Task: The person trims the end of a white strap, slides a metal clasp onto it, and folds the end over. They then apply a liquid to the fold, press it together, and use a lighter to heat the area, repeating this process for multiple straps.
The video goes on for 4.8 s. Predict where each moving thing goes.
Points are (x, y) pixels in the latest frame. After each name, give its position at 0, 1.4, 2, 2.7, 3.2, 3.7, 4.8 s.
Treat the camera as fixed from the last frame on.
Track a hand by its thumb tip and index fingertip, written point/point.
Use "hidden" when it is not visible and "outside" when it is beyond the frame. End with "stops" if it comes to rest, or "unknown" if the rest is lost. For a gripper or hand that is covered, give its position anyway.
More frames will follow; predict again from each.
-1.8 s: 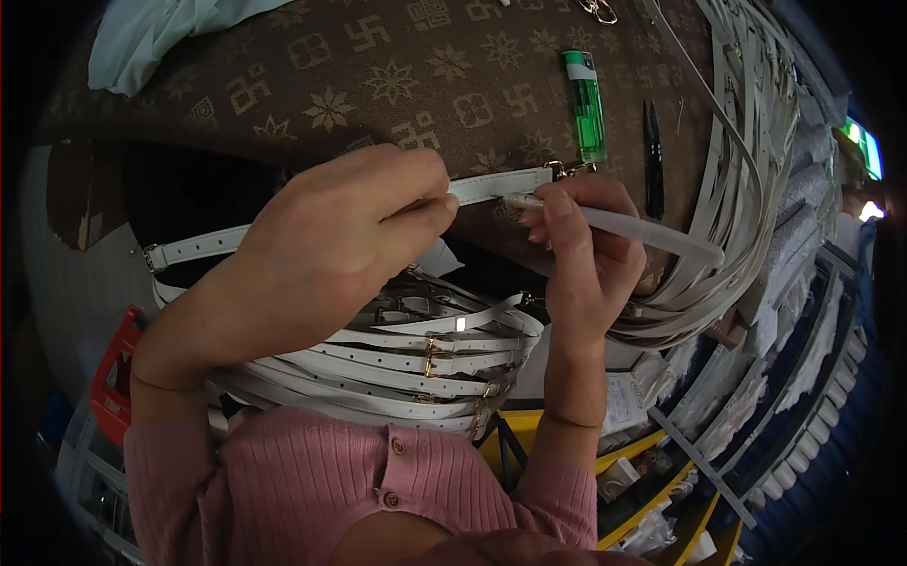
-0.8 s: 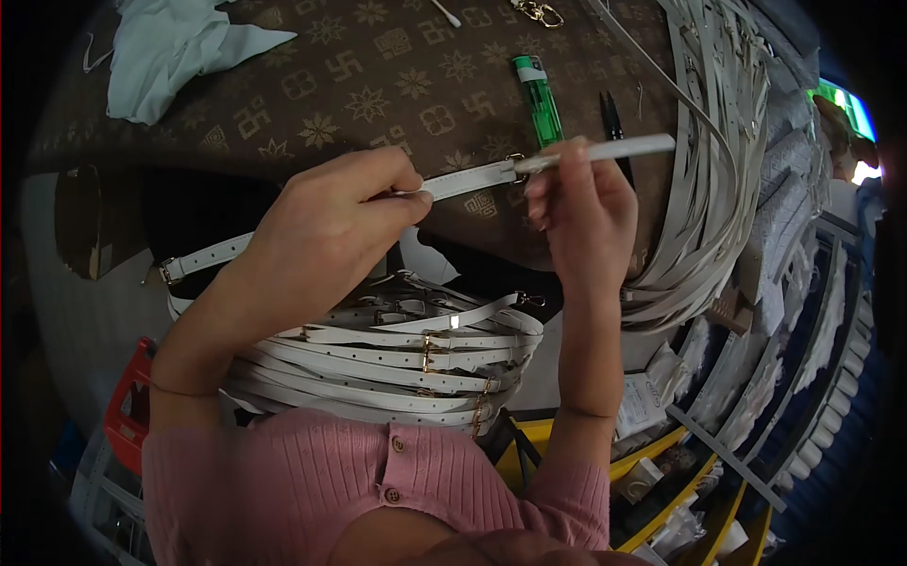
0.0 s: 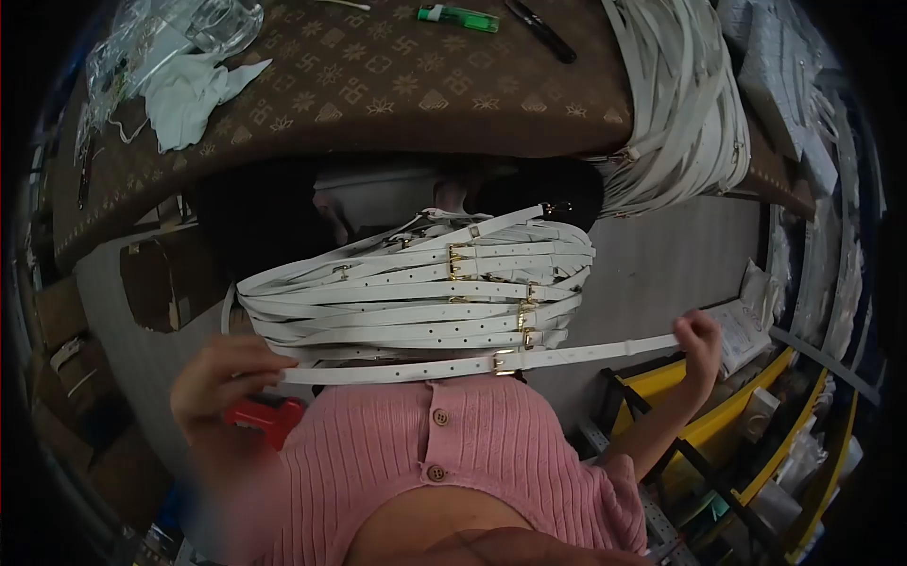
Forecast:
white strap with gold clasps: hidden (694, 86) (555, 38) (522, 108) (391, 130) (394, 154) (477, 191)
left hand: (284, 378)/(291, 365) (548, 173)/(566, 156) (364, 169)/(367, 196) (351, 202)/(380, 204) (226, 219)/(224, 193) (159, 304)/(157, 281) (425, 236)/(447, 183)
right hand: (693, 313)/(691, 323) (686, 96)/(680, 118) (696, 50)/(660, 31) (398, 166)/(396, 160) (655, 85)/(642, 75) (695, 115)/(677, 111) (523, 177)/(499, 171)

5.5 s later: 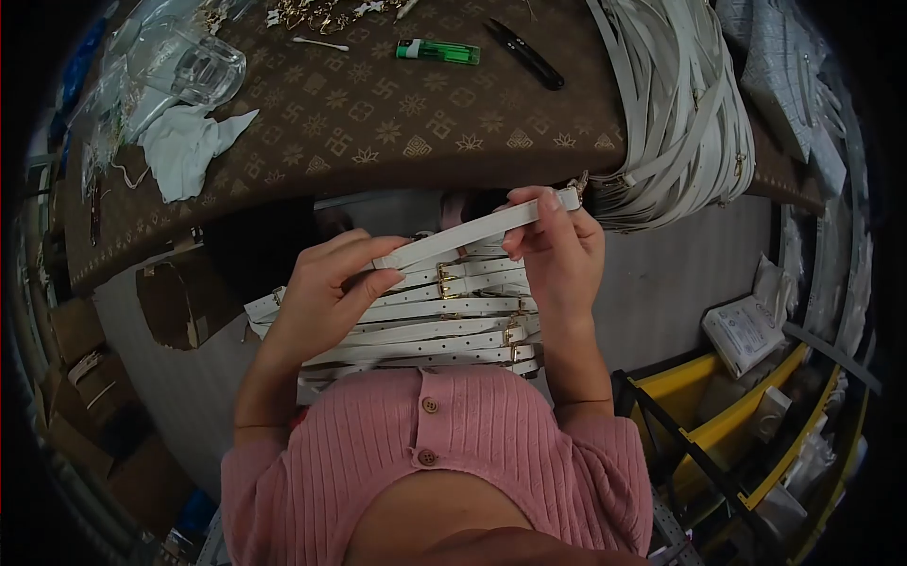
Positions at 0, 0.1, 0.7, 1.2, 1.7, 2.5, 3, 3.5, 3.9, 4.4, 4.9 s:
white strap with gold clasps: (461, 236) (457, 234) (455, 244) (464, 246) (472, 251) (438, 286) (421, 354) (434, 341) (426, 341) (429, 353) (423, 374)
left hand: (394, 276)/(405, 244) (393, 273)/(403, 240) (387, 268)/(400, 276) (384, 270)/(393, 284) (386, 276)/(399, 278) (385, 309)/(404, 278) (407, 368)/(412, 352) (387, 364)/(390, 346) (403, 358)/(408, 343) (399, 359)/(404, 340) (295, 383)/(290, 373)
right hand: (552, 195)/(512, 193) (560, 193)/(512, 184) (533, 212)/(534, 206) (584, 203)/(535, 214) (588, 215)/(539, 224) (603, 233)/(613, 210) (450, 363)/(445, 354) (491, 347)/(483, 323) (449, 359)/(441, 329) (477, 365)/(474, 339) (603, 310)/(600, 290)

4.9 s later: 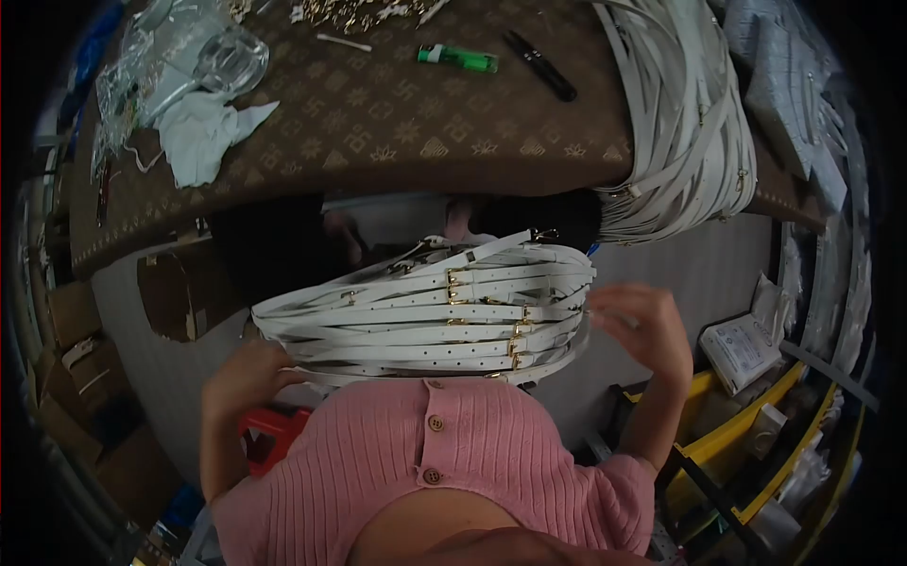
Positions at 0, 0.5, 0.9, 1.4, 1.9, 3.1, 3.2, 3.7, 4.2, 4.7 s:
white strap with gold clasps: hidden (685, 156) (683, 121) (619, 200) (504, 200) (489, 243) (459, 265) (477, 250) (488, 255) (480, 253)
left hand: (296, 377)/(291, 367) (405, 305)/(406, 266) (542, 288)/(544, 295) (462, 287)/(455, 307) (384, 283)/(389, 303) (287, 222)/(296, 203) (420, 230)/(433, 200) (403, 281)/(424, 261) (434, 284)/(444, 286) (458, 267)/(460, 248)
right hand: (607, 316)/(605, 296) (723, 121)/(729, 134) (695, 129)/(677, 141) (763, 131)/(755, 129) (505, 209)/(489, 182) (447, 259)/(432, 261) (410, 292)/(398, 295) (588, 235)/(560, 209) (550, 218)/(529, 215) (517, 231)/(490, 233)

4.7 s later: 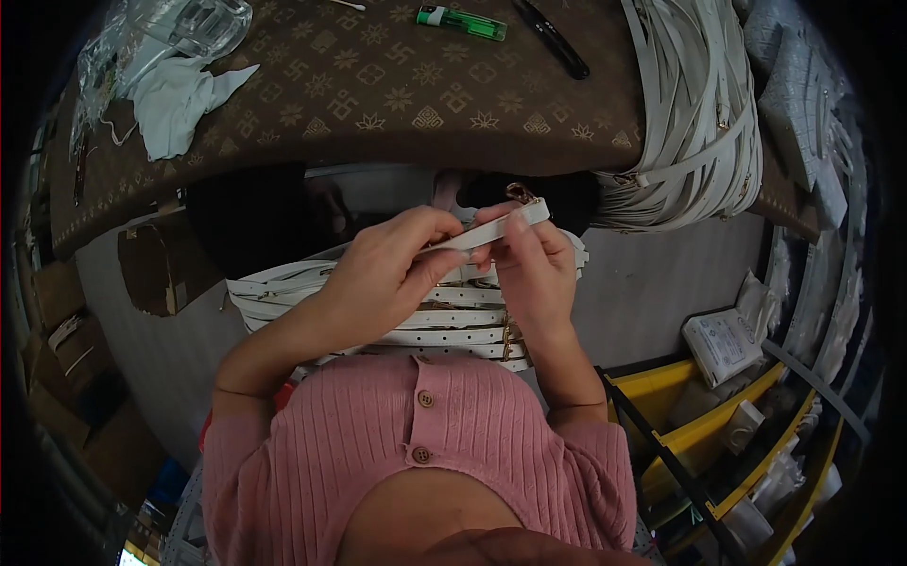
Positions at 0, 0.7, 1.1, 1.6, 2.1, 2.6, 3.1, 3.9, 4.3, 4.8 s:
white strap with gold clasps: (475, 238) (408, 156) (387, 166) (385, 161) (387, 164) (386, 166) (388, 163) (428, 196) (422, 204) (409, 219)
black thread snips: (554, 41) (554, 41) (571, 31) (451, 194) (449, 197) (448, 200) (503, 178) (527, 191) (506, 211) (607, 45)
left hand: (450, 253)/(453, 232) (399, 186)/(409, 205) (377, 199)/(395, 204) (368, 196)/(392, 198) (370, 199)/(394, 203) (370, 201)/(394, 205) (366, 195)/(394, 202) (400, 223)/(424, 221) (401, 206)/(415, 229) (410, 234)/(423, 206)
right hand: (517, 216)/(487, 216) (545, 63)/(551, 63) (569, 43)/(573, 49) (435, 215)/(430, 157) unknown

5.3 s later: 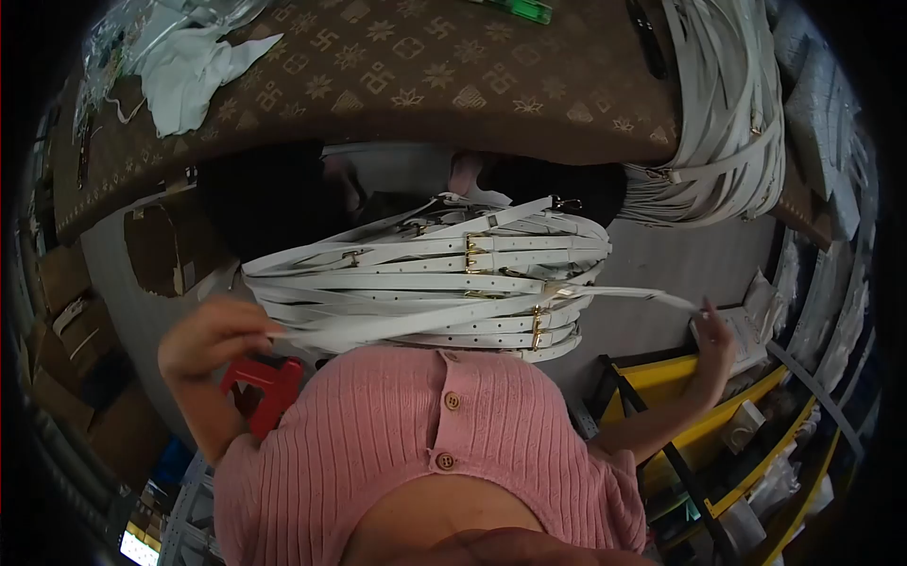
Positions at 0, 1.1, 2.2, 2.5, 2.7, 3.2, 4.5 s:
white strap with gold clasps: hidden (780, 130) (599, 173) (512, 217) (508, 209) (530, 226) (521, 245)
left hand: (270, 345)/(283, 333) (648, 199)/(642, 186) (170, 297)/(169, 287) (418, 252)/(445, 228) (332, 259)/(356, 250) (437, 269)/(460, 239) (452, 255)/(451, 284)
right hand: (708, 313)/(714, 294) (708, 180)/(685, 196) (712, 144)/(677, 135) (582, 192)/(533, 164) (633, 188)/(602, 171) (605, 211)/(581, 199) (614, 216)/(603, 208)

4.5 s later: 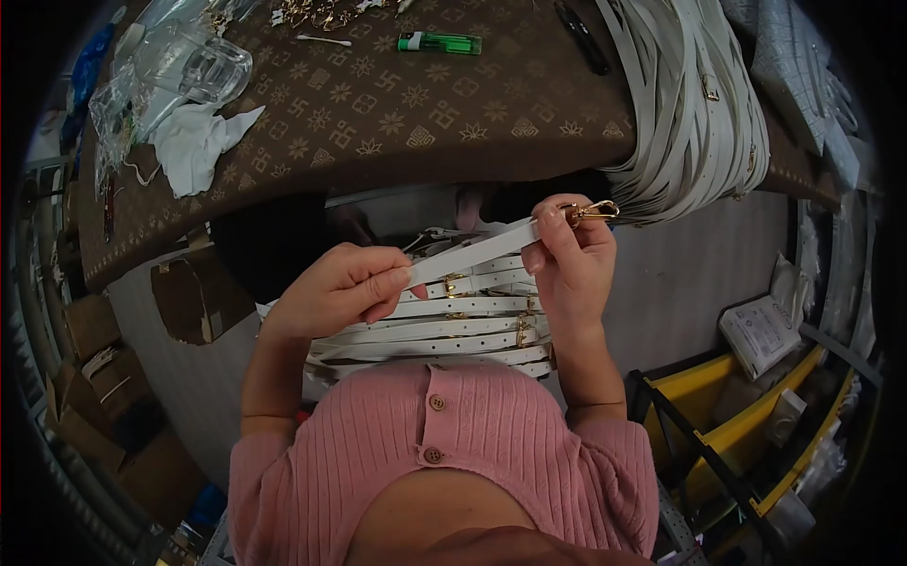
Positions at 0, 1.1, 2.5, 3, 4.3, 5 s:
white strap with gold clasps: (468, 256) (321, 148) (335, 159) (347, 160) (332, 172) (336, 175)
black thread snips: (582, 38) (582, 38) (582, 38) (582, 38) (421, 167) (378, 198)
green lighter: (439, 44) (418, 37) (371, 187) (364, 185) (407, 79) (407, 79)
left hand: (409, 273)/(417, 301) (311, 177)/(344, 158) (328, 194)/(332, 155) (342, 193)/(351, 161) (316, 202)/(355, 175) (321, 211)/(356, 188)
right hand: (552, 213)/(543, 209) (423, 43)/(428, 30) (379, 151)/(368, 198) (367, 149)/(355, 188) (398, 170)/(388, 129) (380, 215)/(364, 172)

